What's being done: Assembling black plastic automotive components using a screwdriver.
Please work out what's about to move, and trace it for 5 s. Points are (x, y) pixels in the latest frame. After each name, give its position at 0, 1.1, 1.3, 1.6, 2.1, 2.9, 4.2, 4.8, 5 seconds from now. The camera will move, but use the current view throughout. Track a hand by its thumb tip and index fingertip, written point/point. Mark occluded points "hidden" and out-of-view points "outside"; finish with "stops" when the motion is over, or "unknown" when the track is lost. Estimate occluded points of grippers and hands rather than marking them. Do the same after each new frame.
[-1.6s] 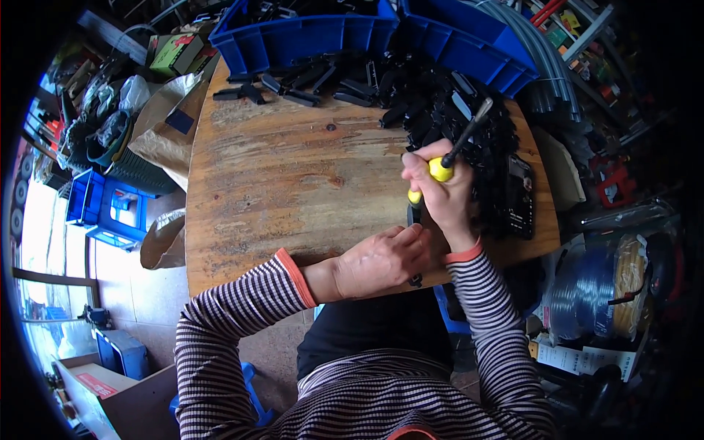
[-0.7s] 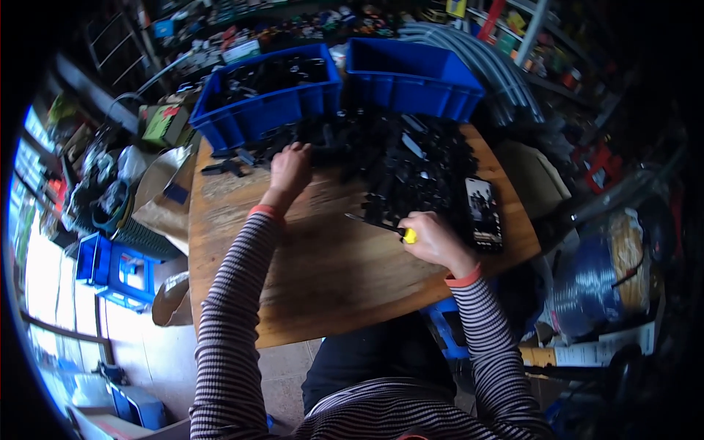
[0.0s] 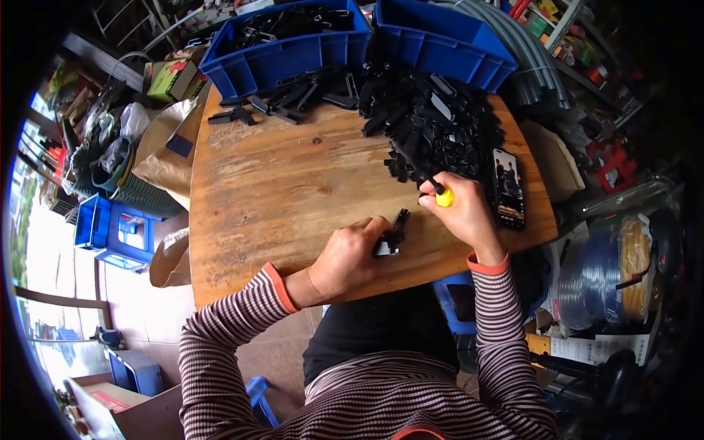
yellow and black screwdriver: (443, 196) (466, 169) (448, 183) (434, 199) (432, 200) (441, 204) (464, 162) (446, 199) (447, 212)
black plastic component: (392, 234) (403, 246) (410, 246) (301, 110) hidden hidden hidden hidden hidden
black plastic component: hidden hidden hidden hidden hidden hidden hidden (351, 126) (358, 205)
left hand: (383, 257)/(381, 233) (395, 274)/(410, 254) (394, 253)/(407, 237) (311, 97)/(307, 90) (300, 82)/(303, 75) (387, 245)/(407, 232) (397, 247)/(419, 234) (345, 132)/(345, 118) (348, 185)/(352, 180)
right hand: (422, 202)/(428, 195) (428, 160)/(431, 163) (436, 179)/(441, 174) (428, 202)/(431, 191) (430, 203)/(432, 191) (433, 202)/(435, 190) (424, 168)/(431, 166) (432, 200)/(444, 192) (428, 214)/(441, 204)

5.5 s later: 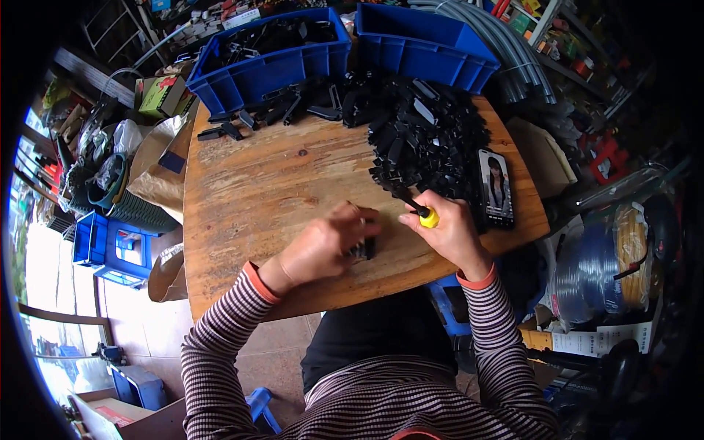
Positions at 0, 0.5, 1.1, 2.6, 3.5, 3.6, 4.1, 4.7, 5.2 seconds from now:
yellow and black screwdriver: (427, 217) (405, 214) (412, 205) (452, 164) (412, 192) (402, 191) (432, 223) (397, 228) (389, 232)
black plastic component: (365, 240) (374, 234) (382, 235) (382, 237) hidden hidden hidden hidden hidden
black plastic component: hidden hidden hidden hidden (318, 125) (316, 109) (348, 217) (376, 250) (371, 250)
left hand: (356, 247)/(376, 221) (372, 257)/(388, 236) (371, 265)/(386, 245) (370, 265)/(385, 249) (316, 131)/(324, 116) (312, 118)/(322, 107) (341, 218)/(357, 211) (371, 279)/(380, 265) (374, 286)/(379, 270)
right hand: (403, 218)/(415, 209) (383, 220)/(392, 208) (391, 204)/(400, 198) (412, 152)/(420, 156) (404, 197)/(412, 186) (400, 194)/(408, 184) (416, 220)/(422, 215) (388, 226)/(390, 218) (380, 230)/(376, 224)

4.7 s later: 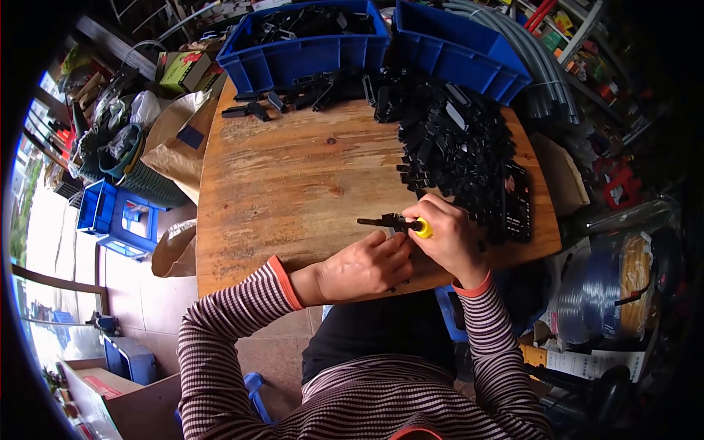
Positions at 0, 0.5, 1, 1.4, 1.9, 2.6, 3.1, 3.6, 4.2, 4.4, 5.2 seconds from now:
yellow and black screwdriver: (421, 228) (413, 231) (513, 193) (467, 237) (456, 233) (489, 261) (492, 261) (486, 264) (489, 256) (491, 257) (494, 257)
black plastic component: (397, 247) (392, 247) (394, 245) (391, 241) (315, 133) hidden hidden hidden hidden hidden hidden
pile of black plastic parts: (451, 137) (451, 137) (451, 137) (451, 137) (451, 137) (446, 149) (434, 151) (432, 160) (423, 148) (424, 150) (425, 156)
left hand: (389, 275)/(399, 263) (390, 283)/(397, 267) (385, 274)/(401, 258) (370, 248)/(401, 228) (321, 120)/(326, 120) (461, 119)/(469, 102) (395, 118)/(399, 111) (466, 97)/(468, 91) (397, 81)/(397, 73) (397, 102)/(394, 92) (318, 91)/(317, 82)
right hand: (412, 225)/(415, 217) (403, 228)/(401, 222) (483, 181)/(487, 181) (457, 235)/(464, 223) (438, 230)/(448, 216) (467, 268)/(471, 259) (470, 269)/(472, 259) (466, 270)/(469, 261) (469, 265)/(471, 256) stops

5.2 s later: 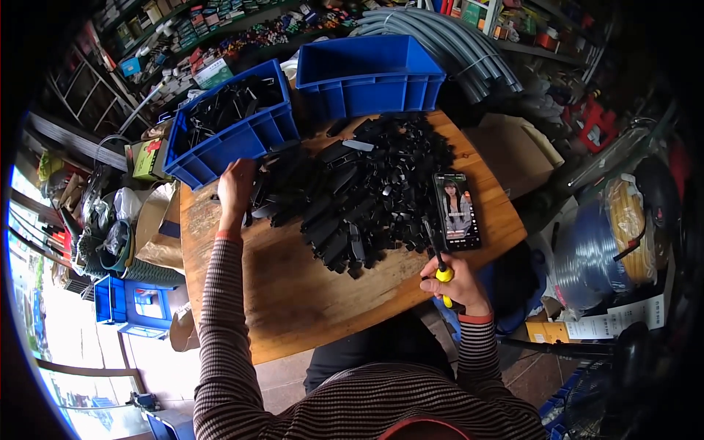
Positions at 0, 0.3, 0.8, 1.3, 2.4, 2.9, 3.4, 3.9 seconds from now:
yellow and black screwdriver: (443, 273) (440, 274) (449, 271) (442, 275) (388, 276) (389, 239) (424, 241) (415, 255)
pile of black plastic parts: (368, 189) (361, 191) (369, 190) (366, 188) (341, 203) (334, 196) (339, 192) (331, 199)
left hand: (253, 168)/(251, 158) (273, 168)/(270, 159) (251, 183)/(245, 176) (335, 137)/(323, 128) (295, 261)/(294, 251) (328, 250)/(331, 234) (365, 234)/(377, 221) (330, 240)/(343, 218)
right hand: (420, 286)/(424, 275) (418, 287)/(422, 276) (424, 284)/(429, 274) (420, 288)/(425, 277) (375, 279)/(378, 269) (371, 257)/(375, 252) (404, 246)/(408, 242) (399, 258)/(403, 250)

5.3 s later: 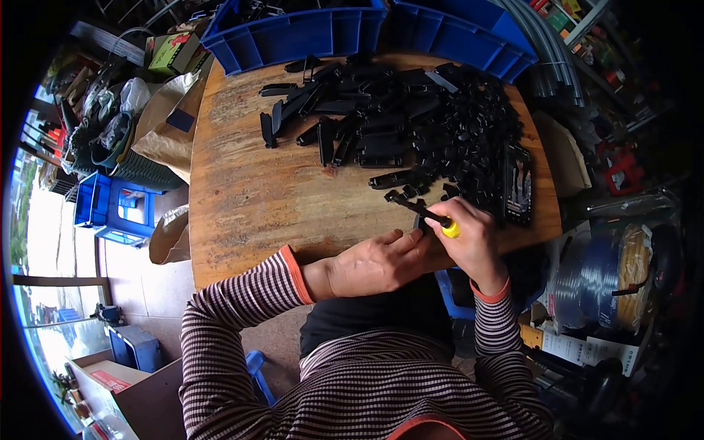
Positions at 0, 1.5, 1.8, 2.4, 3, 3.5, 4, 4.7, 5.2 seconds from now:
yellow and black screwdriver: (449, 227) (511, 184) (510, 191) (485, 181) (415, 200) (465, 200) (463, 174) (399, 204) (436, 204)
black plastic component: (391, 179) (391, 179) (391, 179) (391, 179) (378, 176) (401, 180) (407, 183) (382, 234) (406, 232)
left hand: (400, 269)/(423, 254) (401, 263)/(423, 250) (400, 263)/(422, 250) (402, 261)/(423, 247) (376, 191)/(381, 170) (402, 163)/(411, 160) (394, 177)/(406, 172) (373, 261)/(399, 245) (398, 264)/(416, 246)
right hand: (435, 221)/(439, 211) (459, 166)/(461, 171) (480, 164)/(476, 180) (455, 161)/(456, 174) (403, 198)/(408, 189) (441, 193)/(451, 185) (431, 172)/(431, 157) (395, 208)/(403, 198) (424, 207)/(436, 196)

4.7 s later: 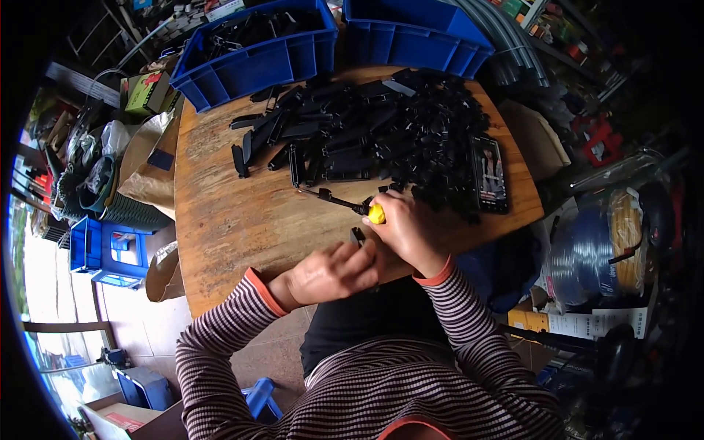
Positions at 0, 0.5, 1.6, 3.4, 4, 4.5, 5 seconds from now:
yellow and black screwdriver: (375, 213) (410, 208) (401, 232) (413, 205) (417, 206) (420, 209) (414, 210)
black plastic component: (361, 244) (384, 239) (386, 233) hidden hidden hidden hidden
black plastic component: (350, 172) (350, 172) (350, 172) (348, 181) (354, 210) (385, 242) (381, 237)
left hand: (357, 271)/(378, 252) (381, 270)/(396, 251) (380, 274)/(389, 258) (337, 205)/(347, 187) (340, 237)/(354, 220) (375, 280)/(388, 266) (370, 269)/(378, 245)
right hand: (372, 218)/(378, 207) (398, 212)/(408, 200) (400, 225)/(396, 216) (392, 207)/(404, 199) (395, 206)/(406, 198) (403, 209)/(411, 200) (398, 211)/(405, 206)

